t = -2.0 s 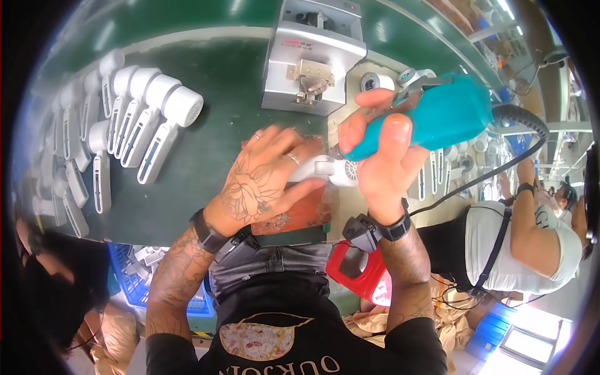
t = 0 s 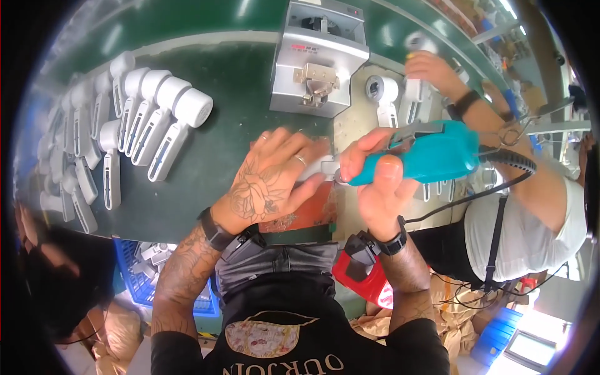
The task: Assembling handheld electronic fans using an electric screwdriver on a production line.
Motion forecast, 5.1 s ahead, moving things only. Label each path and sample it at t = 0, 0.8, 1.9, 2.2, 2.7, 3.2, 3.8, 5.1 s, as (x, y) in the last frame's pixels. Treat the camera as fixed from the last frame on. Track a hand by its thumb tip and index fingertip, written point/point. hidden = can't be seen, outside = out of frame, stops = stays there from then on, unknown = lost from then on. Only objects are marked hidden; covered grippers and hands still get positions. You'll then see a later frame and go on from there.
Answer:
teal electric screwdriver: (420, 156) (473, 244) (428, 258) (440, 265) (433, 219) (437, 156) (426, 145) (373, 36)
white handheld fan: (323, 169) (317, 189) hidden hidden hidden hidden hidden hidden
white handheld fan: (385, 101) (385, 101) (391, 100) (407, 110) (348, 161) (326, 173) (321, 175) (316, 157)
left hand: (315, 177)/(323, 147) (293, 202)/(304, 179) (389, 133)/(385, 113) (388, 140)/(395, 125) (320, 174)/(320, 152) (322, 180)/(322, 156) (319, 184)/(310, 168) (317, 175)/(322, 144)
right hand: (394, 164)/(366, 139) (474, 271)/(435, 210) (400, 277)/(387, 230) (423, 282)/(409, 235) (417, 235)/(392, 189) (430, 172)/(374, 119) (402, 155)/(360, 115) (342, 35)/(325, 44)

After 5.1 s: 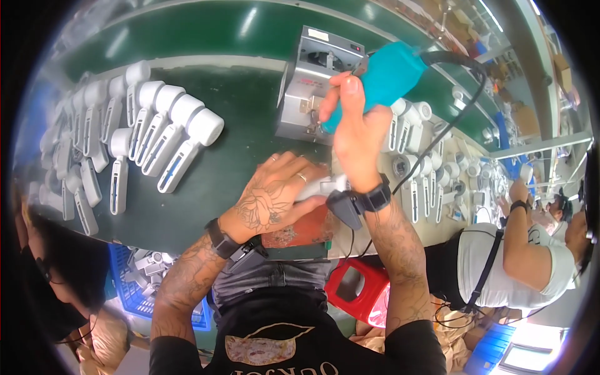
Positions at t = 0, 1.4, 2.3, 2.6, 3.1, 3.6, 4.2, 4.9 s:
teal electric screwdriver: (380, 82) (400, 81) (403, 185) (411, 177) (440, 274) (460, 281) (478, 296) (475, 245)
white handheld fan: (325, 187) (323, 189) (328, 192) (328, 185) (272, 183) hidden hidden hidden
white handheld fan: (395, 118) (395, 118) (395, 118) (395, 118) (395, 118) (396, 115) (397, 111) (347, 194)
left hand: (320, 201)/(326, 174) (320, 198)/(328, 173) (318, 199)/(327, 175) (319, 193)/(327, 170) (254, 201)/(244, 176) (55, 143)/(50, 134) (406, 126)/(392, 108) (333, 203)/(331, 186)
right hand: (355, 82)/(338, 86) (369, 69)/(348, 75) (390, 181)/(367, 164) (381, 167)/(365, 163) (464, 253)/(435, 239) (431, 264)/(399, 235) (399, 300)/(382, 258) (413, 246)/(403, 214)

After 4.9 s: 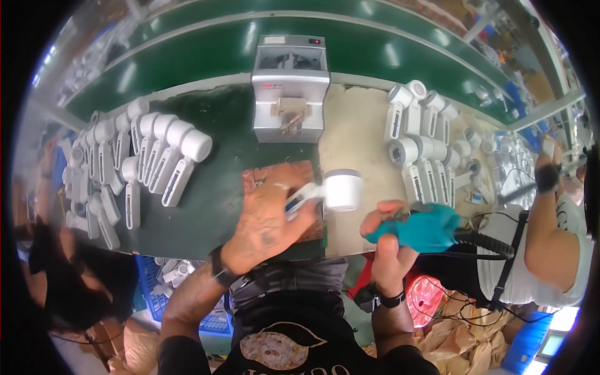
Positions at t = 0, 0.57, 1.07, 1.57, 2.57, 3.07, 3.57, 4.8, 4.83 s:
teal electric screwdriver: (417, 231) (424, 248) (385, 239) stops
white handheld fan: (322, 192) (290, 225) (290, 221) (298, 223) (292, 224) (290, 223) (290, 224) (253, 217) (253, 217)
white fan handle cover: hidden hidden hidden hidden (327, 251) (333, 256) (350, 242) (278, 241) (277, 242)
left hand: (307, 203)/(303, 188) (281, 233)/(297, 217) (287, 223)/(290, 213) (283, 217)/(306, 210) (287, 228)/(314, 220) (284, 227)/(315, 218) (311, 246)/(319, 220) (245, 225)/(265, 199) (243, 227)/(264, 200)
right hand: (387, 238)/(384, 204) (328, 232)/(354, 201) (284, 267)/(299, 248) (300, 249)/(307, 230) (316, 254)/(326, 220) (317, 251)/(328, 230) (324, 258)/(350, 217) (277, 273)/(293, 253) (275, 272)/(289, 255)

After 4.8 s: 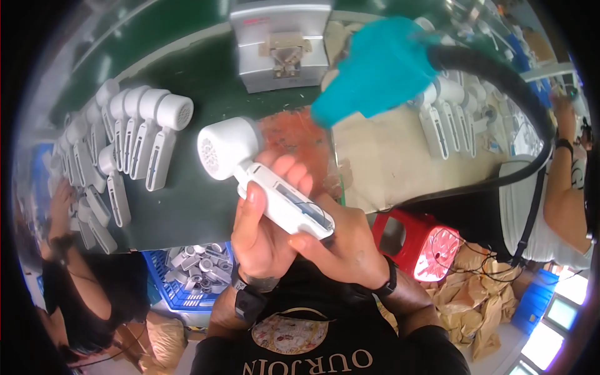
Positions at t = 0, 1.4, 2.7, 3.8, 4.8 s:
teal electric screwdriver: (377, 72) (471, 176) (405, 40) outside (412, 88)
white handheld fan: (255, 174) (301, 157) (325, 138) (315, 135) (316, 139)
left hand: (244, 189)/(267, 150) (295, 176)/(294, 147) (313, 153)/(312, 121) (303, 147)/(307, 113) (302, 152)/(309, 120)
right hand: (292, 241)/(306, 216) (460, 187)/(445, 130) (381, 42)/(342, 42) outside (389, 98)/(350, 85)

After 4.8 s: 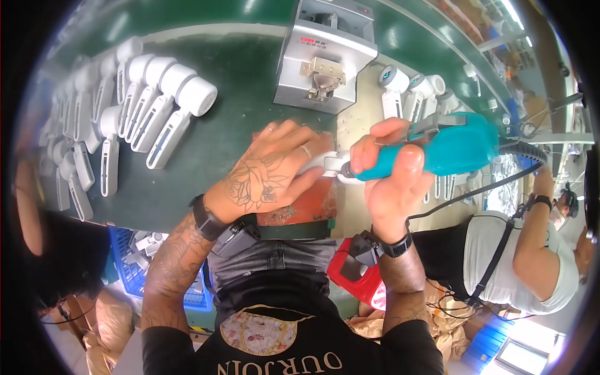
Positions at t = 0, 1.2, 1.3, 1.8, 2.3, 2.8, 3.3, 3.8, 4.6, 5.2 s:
teal electric screwdriver: (433, 150) (438, 230) (435, 235) (426, 270) (443, 246) (411, 42) (401, 55) (431, 126) (433, 64) (447, 116)
white handheld fan: (330, 163) (30, 194) hidden hidden hidden hidden hidden hidden hidden hidden
white handheld fan: (392, 92) (392, 92) (392, 92) (388, 85) (385, 149) (332, 174) (327, 160) (332, 164) stops
left hand: (314, 171)/(328, 145) (62, 156)/(56, 143) (61, 141)/(54, 125) (399, 103)/(390, 93) (374, 156)/(370, 136) (324, 182)/(323, 153) (319, 173)/(325, 143) (322, 172)/(328, 142) (317, 168)/(326, 143) (319, 168)/(328, 140)
right hand: (417, 155)/(378, 129) (446, 243)/(407, 211) (425, 255)/(384, 214) (412, 295)/(388, 245) (438, 261)/(404, 213) (391, 26)/(364, 30) (377, 49)/(350, 53) (408, 123)/(377, 103) (392, 47)/(363, 53) (408, 96)/(376, 91)

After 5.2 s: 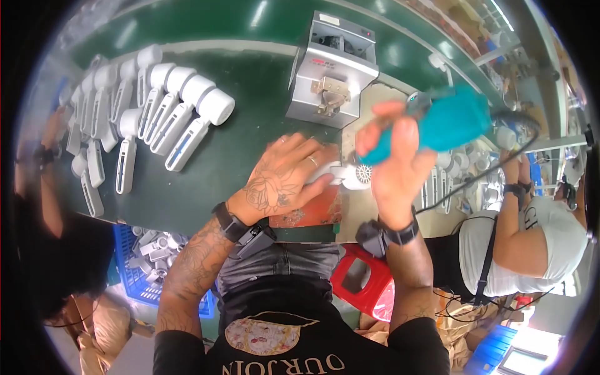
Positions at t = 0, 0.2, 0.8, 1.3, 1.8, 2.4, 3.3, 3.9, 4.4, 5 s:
teal electric screwdriver: (431, 127) (421, 151) (410, 152) (422, 194) (404, 234) (401, 223) (418, 245) (420, 248) (419, 207) (404, 63)
white handheld fan: (337, 173) (333, 170) (334, 174) (361, 195) (306, 171) (54, 171) hidden hidden hidden hidden
white handheld fan: hidden hidden hidden (396, 140) (396, 140) (396, 140) (396, 140) (389, 132) (341, 185) (332, 175)
left hand: (323, 178)/(331, 153) (322, 178)/(329, 153) (321, 182)/(329, 159) (320, 196)/(334, 174) (266, 188)/(258, 163) (60, 175)/(58, 174) (382, 169)/(368, 152) (387, 149)/(377, 128) (330, 192)/(334, 175) (324, 189)/(329, 161)
right hand: (397, 112)/(372, 109) (397, 151)/(372, 133) (382, 157)/(363, 150) (394, 192)/(376, 181) (369, 239)/(367, 221) (398, 243)/(372, 206) (399, 268)/(377, 226) (409, 272)/(382, 230) (402, 213)/(385, 182) (383, 56)/(363, 57)

